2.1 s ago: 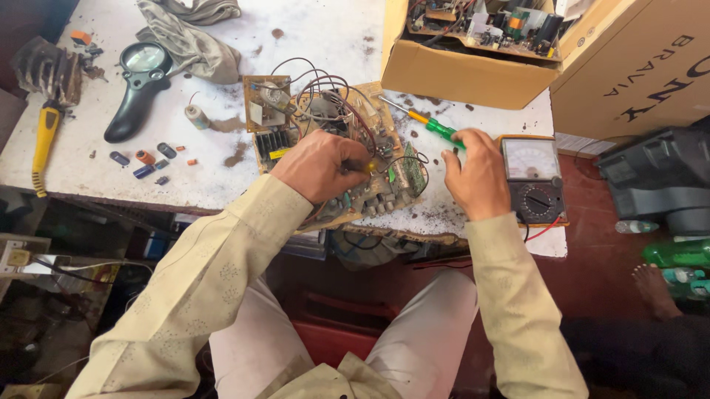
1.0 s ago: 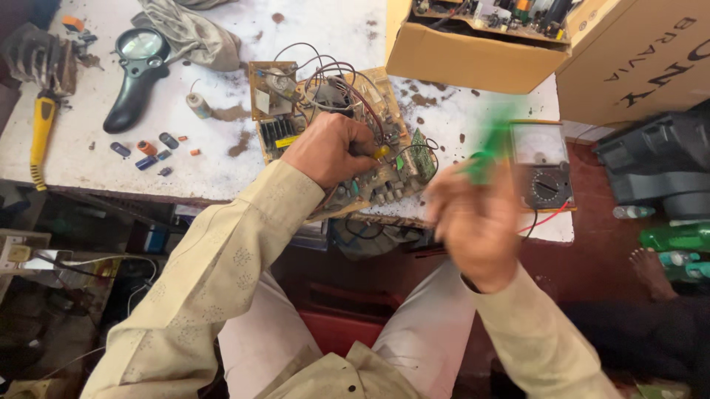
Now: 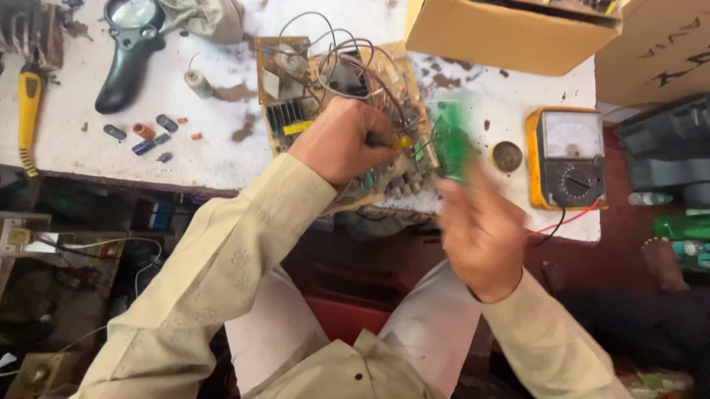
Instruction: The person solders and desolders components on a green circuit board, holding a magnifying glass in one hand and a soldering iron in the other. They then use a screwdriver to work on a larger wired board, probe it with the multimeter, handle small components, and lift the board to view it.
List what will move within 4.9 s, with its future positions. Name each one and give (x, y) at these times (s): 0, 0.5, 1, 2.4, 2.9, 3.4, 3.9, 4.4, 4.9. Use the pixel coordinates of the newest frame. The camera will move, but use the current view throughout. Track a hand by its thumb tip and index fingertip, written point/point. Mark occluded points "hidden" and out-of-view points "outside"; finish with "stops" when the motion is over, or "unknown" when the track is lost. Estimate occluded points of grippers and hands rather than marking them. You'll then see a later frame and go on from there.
green-handled screwdriver: (454, 164) (491, 171) (448, 175) (460, 193) (449, 196) (461, 194) (498, 146) (458, 93) (467, 95)
small yellow screwdriver: (402, 143) (402, 145) (397, 145) (401, 156) (399, 159) (399, 158) (403, 135) (390, 139) (489, 153)
left hand: (388, 155)/(384, 145) (386, 157)/(384, 146) (387, 157)/(397, 141) (386, 163)/(391, 153) (385, 164)/(389, 154) (386, 163)/(387, 155) (398, 149)/(395, 135) (368, 164)/(381, 139) (418, 165)/(418, 154)
right hand: (440, 191)/(454, 148) (467, 188)/(493, 140) (441, 193)/(461, 147) (457, 217)/(478, 175) (452, 227)/(466, 185) (464, 230)/(477, 187) (491, 176)/(499, 150) (467, 100)/(473, 78) (516, 140)/(513, 135)

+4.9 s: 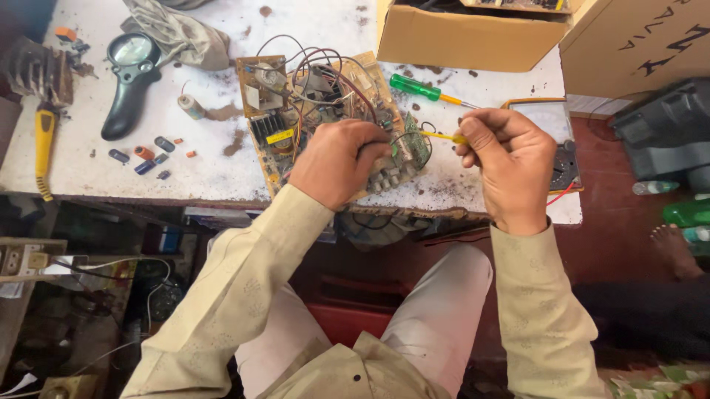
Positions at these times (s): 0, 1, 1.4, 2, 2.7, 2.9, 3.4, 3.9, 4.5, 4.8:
small yellow screwdriver: (448, 137) (460, 192) (461, 195) (454, 199) (371, 145) (328, 119) (314, 104) (317, 106) (309, 117) (307, 116)
green circuit board with wires: (331, 127) (331, 127) (331, 127) (346, 118) (313, 125) (312, 127) (313, 128) stops
left hand: (386, 154)/(385, 145) (357, 155)/(354, 151) (358, 154)/(365, 142) (365, 151)/(365, 138) (299, 140)/(287, 118) (292, 141)/(269, 118) (285, 154)/(271, 138) (290, 159)/(286, 144) (291, 150)/(291, 138) (291, 151)/(282, 140)
right hand: (469, 122)/(468, 119) (474, 192)/(462, 184) (472, 197)/(464, 182) (458, 199)/(452, 185) (363, 148)/(368, 135) (316, 125)/(317, 112) (307, 110)/(308, 99) (306, 113)/(307, 102) (301, 122)/(298, 113) (297, 121)/(296, 117)

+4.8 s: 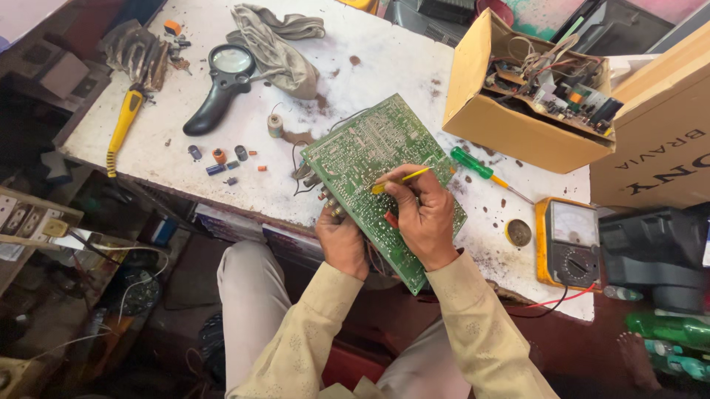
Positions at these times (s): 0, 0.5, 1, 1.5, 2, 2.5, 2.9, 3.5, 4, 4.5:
small yellow screwdriver: (402, 178) (398, 186) (410, 180) (401, 187) (391, 181) (410, 182) (495, 225) (394, 240) (459, 291) (504, 350)
green circuit board with wires: (383, 184) (383, 188) (383, 188) (383, 188) (384, 188) (386, 190) (390, 192) (396, 174) (396, 164) (396, 164)
small multi-pin chip: hidden hidden hidden hidden hidden hidden hidden (293, 245) (353, 256) (449, 313)
left hand: (361, 198)/(355, 187) (360, 203)/(361, 195) (357, 200)/(356, 193) (360, 203)/(357, 192) (359, 201)/(354, 187) (361, 203)/(361, 191) (331, 210)/(329, 200) (290, 238)/(304, 241) (343, 262)/(345, 240) (439, 324)/(441, 309)
right hand: (391, 181)/(390, 177) (385, 188)/(386, 183) (399, 183)/(400, 177) (391, 188)/(389, 184) (391, 183)/(389, 175) (398, 182)/(397, 177) (485, 227)/(482, 220) (379, 237)/(393, 234) (414, 255)/(424, 244) (473, 317)/(472, 310)

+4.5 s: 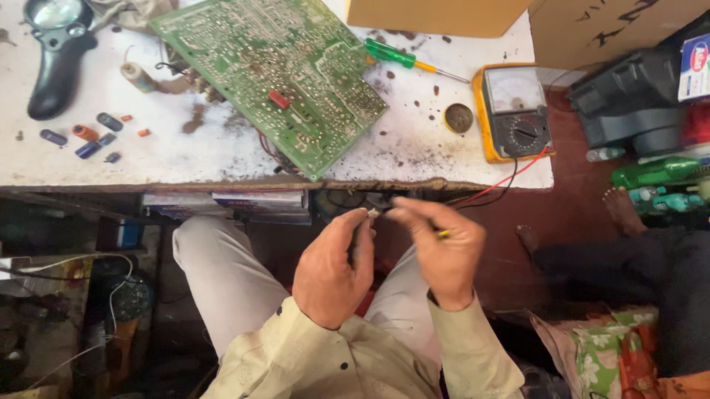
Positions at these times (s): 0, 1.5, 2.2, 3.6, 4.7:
small yellow screwdriver: (444, 234) (462, 199) (488, 187) (449, 215) (471, 235)
small multi-pin chip: (373, 214) (397, 194) (377, 196) (381, 198) (362, 216)
left hand: (366, 228)/(363, 213) (386, 210)/(387, 192) (359, 212)/(363, 201) (369, 207)/(365, 202) (344, 219)/(351, 221)
right hand: (407, 211)/(405, 204) (420, 201)/(406, 187) (451, 175)/(446, 177) (409, 202)/(408, 187) (429, 211)/(420, 222)

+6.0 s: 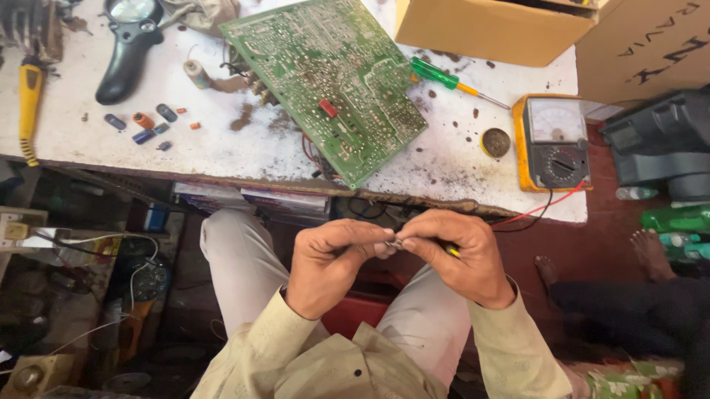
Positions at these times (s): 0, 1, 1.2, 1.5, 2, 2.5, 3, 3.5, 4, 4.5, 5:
small yellow screwdriver: (453, 252) (520, 276) (522, 260) (464, 230) (404, 248) (404, 244) (404, 243) (416, 237) (422, 229) (429, 240) (334, 233)
small multi-pin chip: (395, 243) (382, 228) (380, 225) (377, 221) (377, 224) (375, 225) (375, 227) (377, 226) (376, 229) (365, 235) hidden
right hand: (407, 244)/(405, 234) (483, 236)/(479, 231) (479, 237)/(480, 225) (449, 245)/(447, 217) (405, 253)/(408, 239) (406, 251)/(410, 237) (404, 251)/(409, 234) (416, 247)/(423, 234) (425, 234)/(431, 223) (406, 244)/(410, 229) (285, 222)/(301, 232)

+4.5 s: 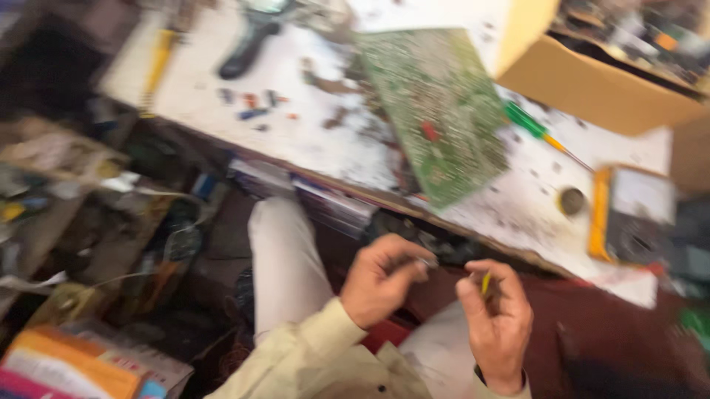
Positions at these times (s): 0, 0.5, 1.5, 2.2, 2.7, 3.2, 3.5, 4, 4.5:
small yellow screwdriver: (486, 284) (396, 253) hidden (322, 138) (322, 138) hidden hidden hidden hidden
small multi-pin chip: (427, 263) hidden hidden (378, 242) (585, 285) (617, 294) (618, 302) (628, 320) (626, 319)
black magnifying glass: (255, 31) (255, 31) (246, 22) (542, 207) (647, 390) (618, 374) (622, 383) outside outside
left hand: (422, 268)/(431, 258) (300, 226)/(310, 229) (153, 256)/(161, 243) (366, 262)/(373, 232) (583, 301)/(592, 272) (610, 309)/(619, 284) (614, 316)/(622, 293) (625, 334)/(634, 311) (626, 335)/(634, 311)
right hand: (467, 282)/(472, 269) (358, 231)/(369, 244) (226, 26)/outside (543, 238)/(535, 159) (624, 397)/(689, 380) (597, 369)/(684, 378) (593, 375)/(693, 391) (595, 389)/outside (598, 390)/outside

